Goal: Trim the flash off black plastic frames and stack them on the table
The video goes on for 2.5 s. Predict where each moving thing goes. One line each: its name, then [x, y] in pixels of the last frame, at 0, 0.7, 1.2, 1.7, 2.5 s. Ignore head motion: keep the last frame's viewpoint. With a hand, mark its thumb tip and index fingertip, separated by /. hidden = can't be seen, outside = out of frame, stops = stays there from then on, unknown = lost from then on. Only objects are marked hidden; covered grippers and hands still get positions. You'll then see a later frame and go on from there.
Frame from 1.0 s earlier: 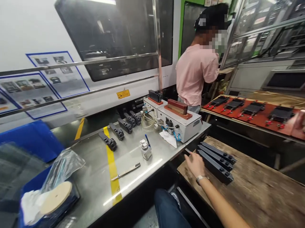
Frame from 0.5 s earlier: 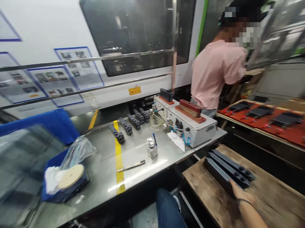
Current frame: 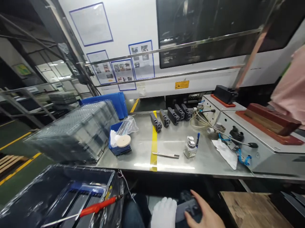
black plastic frame: [187, 212] [140, 225] [135, 219] [131, 223] outside
slim metal trimming knife: [166, 155] [170, 155] [167, 194] [148, 202] outside
left hand: [173, 221]/[171, 204] [142, 221]/[143, 205] [126, 198]/[132, 195] unknown
right hand: [183, 214]/[180, 193] [167, 154]/[171, 155] [175, 197]/[173, 197] [166, 207]/[158, 202] outside

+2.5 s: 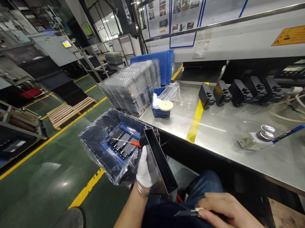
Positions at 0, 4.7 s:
black plastic frame: [158, 163] [176, 173]
slim metal trimming knife: [196, 212] [197, 161]
left hand: [145, 146]/[155, 143] [162, 169]/[165, 157]
right hand: [198, 207]/[198, 217] [202, 169]/[192, 160]

